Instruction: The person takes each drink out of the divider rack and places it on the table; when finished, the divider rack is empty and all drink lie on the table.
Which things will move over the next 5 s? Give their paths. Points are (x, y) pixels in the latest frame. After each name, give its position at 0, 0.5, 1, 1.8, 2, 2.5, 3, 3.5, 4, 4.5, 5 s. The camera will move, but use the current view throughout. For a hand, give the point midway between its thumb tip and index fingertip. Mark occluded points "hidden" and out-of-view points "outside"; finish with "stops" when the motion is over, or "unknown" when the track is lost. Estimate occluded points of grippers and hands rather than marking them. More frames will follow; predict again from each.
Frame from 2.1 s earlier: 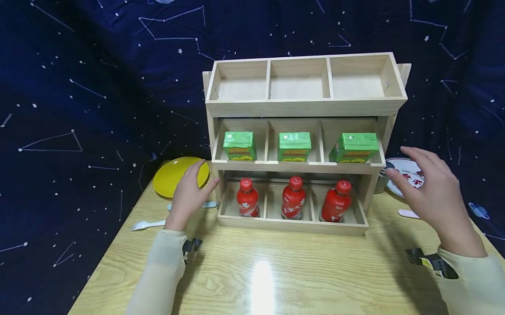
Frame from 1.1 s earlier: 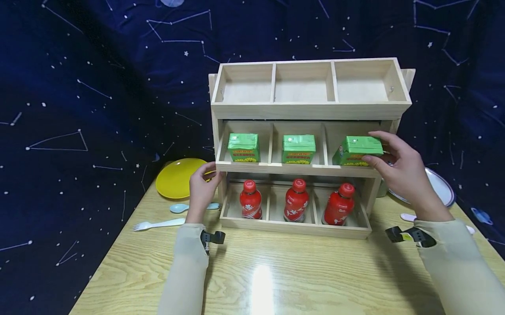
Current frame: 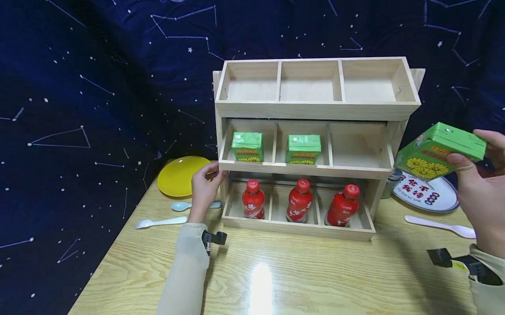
green drink carton: (438, 152) (430, 184) (400, 196) (395, 197) stops
green drink carton: (303, 149) (303, 149) (303, 149) (303, 149) (303, 149) (303, 149) (303, 149) (303, 149) (310, 144) (341, 150) (398, 180)
right hand: (466, 140) (454, 173) (416, 188) (417, 186) (425, 179) (398, 166) (337, 148) (312, 147) (320, 140) (357, 142) (414, 171)

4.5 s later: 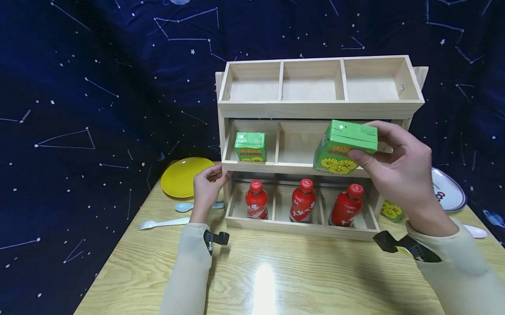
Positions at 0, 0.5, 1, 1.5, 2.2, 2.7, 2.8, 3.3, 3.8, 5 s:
green drink carton: (345, 148) (402, 177) (426, 203) (407, 215) (405, 215) stops
right hand: (360, 141) (418, 170) (439, 195) (420, 209) (417, 212) (423, 195) (420, 191) (377, 173) (321, 152) (261, 141)

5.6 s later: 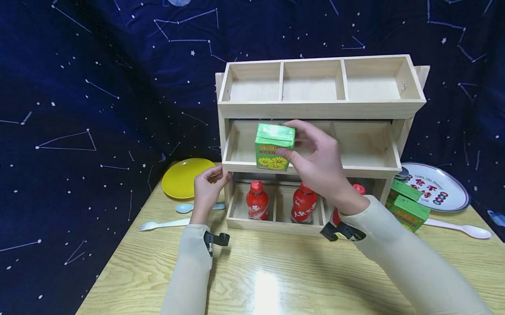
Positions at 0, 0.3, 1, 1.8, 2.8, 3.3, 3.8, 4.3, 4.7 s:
green drink carton: (274, 146) (310, 164) (404, 209) (461, 235) (448, 225) stops
right hand: (285, 139) (322, 155) (421, 197) (481, 226) (460, 225) (458, 215) (419, 206) (372, 197) (358, 193)

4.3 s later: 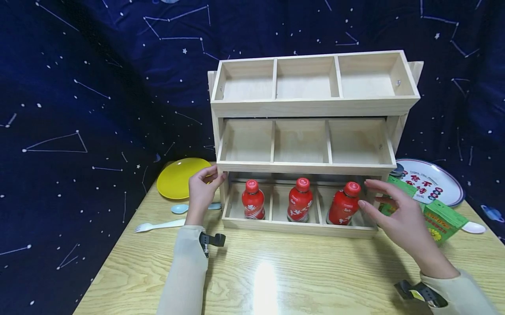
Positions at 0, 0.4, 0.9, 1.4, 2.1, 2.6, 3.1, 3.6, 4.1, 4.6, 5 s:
red drink bottle: (344, 204) (343, 204) (344, 203) (362, 204) (402, 230) (414, 233) (411, 235) (412, 231) stops
right hand: (367, 194) (353, 191) (355, 187) (377, 187) (422, 207) (431, 209) (427, 213) (422, 204) (368, 204) (319, 191) (303, 187)

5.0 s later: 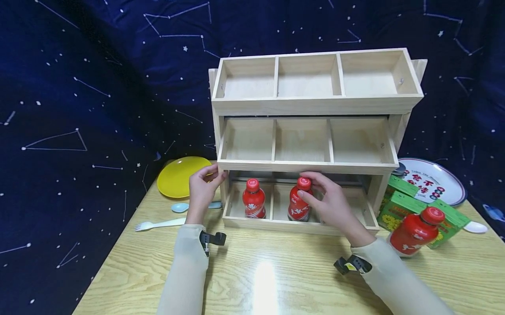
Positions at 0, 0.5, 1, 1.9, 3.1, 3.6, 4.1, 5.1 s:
red drink bottle: (300, 199) (301, 200) (309, 200) (355, 233) (368, 237) stops
right hand: (304, 186) (305, 184) (316, 183) (365, 214) (380, 215) (347, 211) (288, 207) (254, 187)

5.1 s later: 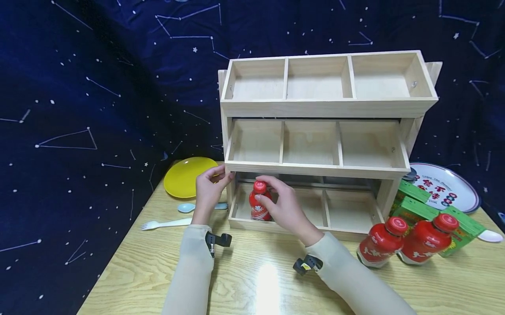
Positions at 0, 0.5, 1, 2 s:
red drink bottle: (260, 201) (263, 203) (280, 211) (325, 249)
right hand: (261, 188) (265, 192) (283, 199) (331, 234)

